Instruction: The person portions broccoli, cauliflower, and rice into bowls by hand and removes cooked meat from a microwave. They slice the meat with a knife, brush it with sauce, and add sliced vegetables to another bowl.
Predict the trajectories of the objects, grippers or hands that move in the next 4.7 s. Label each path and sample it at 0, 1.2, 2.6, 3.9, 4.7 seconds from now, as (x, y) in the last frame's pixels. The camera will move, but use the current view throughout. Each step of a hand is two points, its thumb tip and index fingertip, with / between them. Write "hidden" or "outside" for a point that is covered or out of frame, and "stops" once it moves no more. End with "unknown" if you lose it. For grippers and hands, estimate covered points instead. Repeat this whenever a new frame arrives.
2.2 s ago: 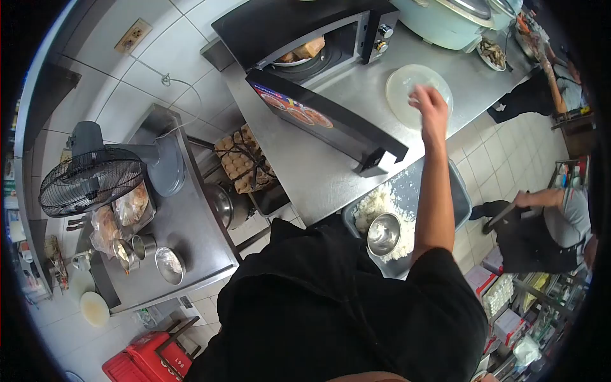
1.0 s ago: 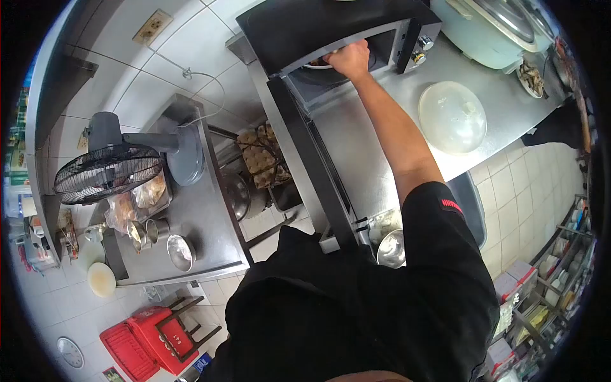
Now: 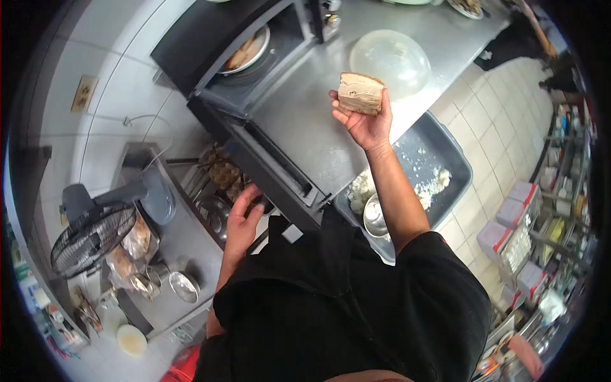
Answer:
black microwave door: (256, 162) (262, 191) hidden hidden hidden
block of cooked pork belly: (361, 94) (415, 359) outside outside outside
left hand: (259, 208)/(255, 189) (321, 280)/(325, 262) outside outside outside
right hand: (388, 89)/(349, 80) (423, 363)/(424, 347) outside outside outside

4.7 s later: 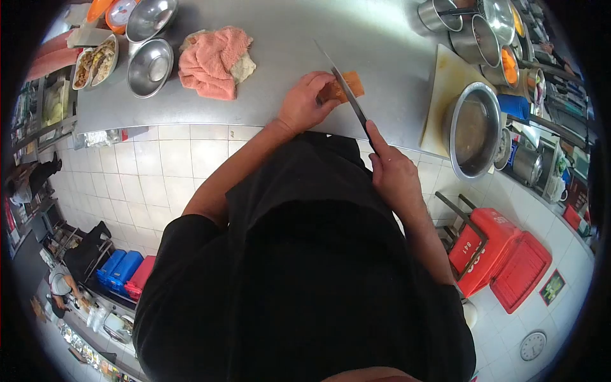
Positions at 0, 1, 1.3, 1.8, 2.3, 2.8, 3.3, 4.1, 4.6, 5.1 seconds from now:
black-handled kitchen knife: (349, 97) (364, 124) (346, 96) (356, 100) (374, 115) (382, 117) (387, 126) (371, 90) (350, 125) (346, 128)
left hand: (335, 101)/(334, 78) (336, 98)/(334, 81) (336, 98)/(332, 80) (334, 95)/(330, 74) (347, 90)/(340, 69) (346, 85)/(340, 71) (346, 86)/(342, 74) (342, 88)/(334, 71) (326, 96)/(316, 82) (324, 94)/(318, 83)
right hand: (374, 158)/(373, 123) (383, 180)/(385, 149) (364, 148)/(363, 119) (367, 144)/(372, 117) (392, 167)/(393, 136) (402, 163)/(400, 131) (408, 175)/(406, 143) (385, 146)/(389, 120) (379, 172)/(376, 142) (381, 180)/(376, 147)

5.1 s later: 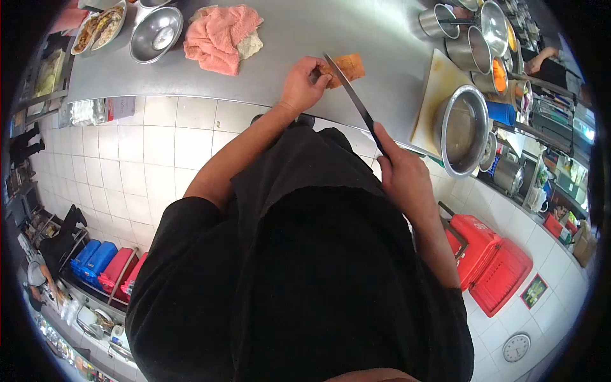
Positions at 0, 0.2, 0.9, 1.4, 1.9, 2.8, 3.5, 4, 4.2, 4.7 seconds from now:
block of cooked pork belly: (344, 70) (342, 70) (342, 68) (338, 58) (337, 61) (337, 61) (329, 60) (349, 56) (343, 43) (295, 0)
black-handled kitchen knife: (354, 99) (349, 91) (338, 84) (333, 71) (398, 61) (400, 48) stops
pink and cream cloth: (222, 38) (222, 38) (222, 38) (222, 38) (220, 31) (285, 95) (384, 103) stops
small steel bowl: (156, 34) (156, 34) (156, 34) (156, 34) (156, 34) (156, 34) (159, 34) (161, 35) (189, 29) (278, 23)
left hand: (327, 76)/(323, 65) (325, 75)/(322, 64) (324, 73)/(320, 61) (320, 66)/(317, 54) (223, 49)/(212, 42) (136, 55)/(130, 51) (136, 50)/(130, 48) (136, 46)/(135, 46) (142, 39)/(142, 42) (255, 24)/(250, 25)
right hand: (382, 157)/(379, 123) (376, 148)/(373, 114) (360, 137)/(359, 107) (353, 126)/(354, 99) (393, 99)/(404, 82) (282, 109)/(272, 99) (321, 69)/(349, 40) (343, 54)/(366, 44) (332, 43)/(360, 24) (290, 7)/outside

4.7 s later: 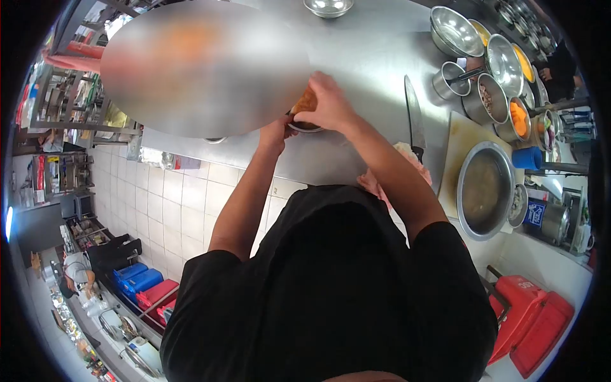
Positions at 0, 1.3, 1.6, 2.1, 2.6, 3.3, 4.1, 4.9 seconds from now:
block of cooked pork belly: (305, 103) (367, 35) stops
pink and cream cloth: (401, 177) (401, 177) (401, 177) (401, 177) (401, 177) (401, 177) (397, 172) (372, 154)
small steel bowl: (304, 117) (358, 95) (371, 90) (366, 94) (364, 88) (365, 82) (365, 37) (365, 37)
black-handled basting brush: (466, 75) (472, 79) (410, 81) (404, 72) (466, 84) (396, 69) (459, 91) (459, 91)
left hand: (288, 117)/(284, 118) (339, 103)/(335, 102) (352, 97)/(349, 95) (347, 100)/(344, 99) (345, 94)/(342, 93) (347, 89)/(345, 88) (364, 108)/(364, 106) (332, 137)/(329, 125)
right hand: (305, 107)/(312, 71) (491, 84)/(489, 84) (441, 77)/(440, 74) (432, 67)/(430, 67) (484, 82)/(484, 82) (430, 66)/(427, 68) (404, 170)/(417, 159) (407, 175)/(421, 163)

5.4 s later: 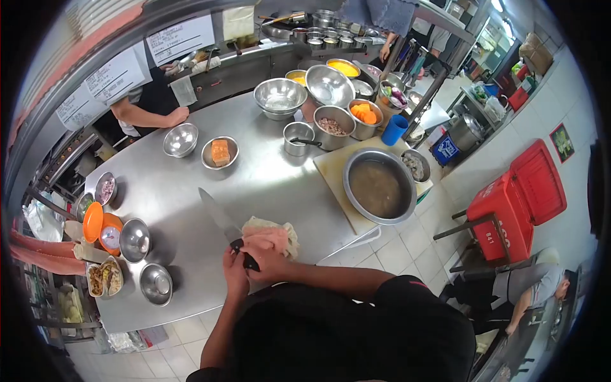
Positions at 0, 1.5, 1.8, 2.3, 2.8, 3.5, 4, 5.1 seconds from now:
black-handled kitchen knife: (227, 227) (204, 255) (204, 251) (225, 273) (211, 277) (207, 278) (199, 256) (191, 249)
pink and cream cloth: (270, 238) (260, 168) (246, 238) (232, 252) (254, 212) (246, 227) (248, 225) (274, 203)
left hand: (247, 252)/(242, 242) (224, 286)/(204, 278) (217, 283)/(202, 273) (232, 292)/(218, 279) (220, 303)/(224, 291) (212, 301)/(219, 296) (210, 278)/(213, 276) (154, 300)/(145, 302)
right hand: (251, 266)/(248, 246) (248, 175)/(246, 162) (247, 250)/(237, 243) (225, 253)/(217, 251) (249, 218)/(238, 205) (237, 223)/(231, 209) (237, 155)/(242, 134) (276, 205)/(269, 193)

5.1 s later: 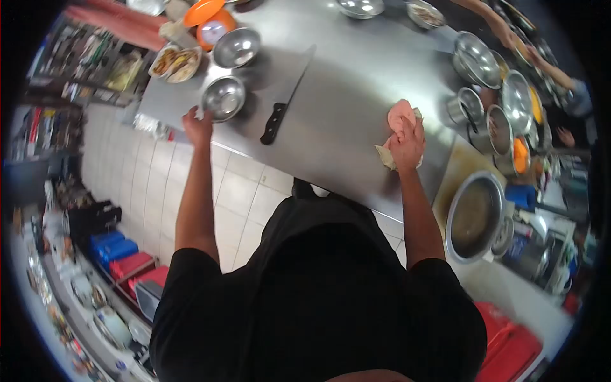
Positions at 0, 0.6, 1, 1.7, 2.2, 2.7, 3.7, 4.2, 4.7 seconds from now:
pink and cream cloth: (401, 132) (416, 192) (416, 195) (363, 176) (326, 166) (422, 166) (399, 168) stops
small steel bowl: (223, 98) (225, 99) (226, 100) (219, 103) (255, 141) (230, 177) (194, 245) (197, 234) (202, 226)
left hand: (209, 111)/(198, 107) (202, 102)/(200, 99) (203, 103)/(199, 100) (200, 112)/(198, 113) (230, 148)/(227, 151) (210, 183)/(204, 189) (190, 253)/(187, 256) (194, 243)/(189, 246) (197, 235)/(193, 237)
right hand: (401, 136)/(407, 120) (413, 193)/(428, 182) (412, 192)/(427, 181) (362, 179)/(363, 160) (308, 172)/(299, 161) (418, 163)/(430, 151) (257, 152)/(259, 140) (264, 149)/(265, 140) (266, 131)/(272, 131)

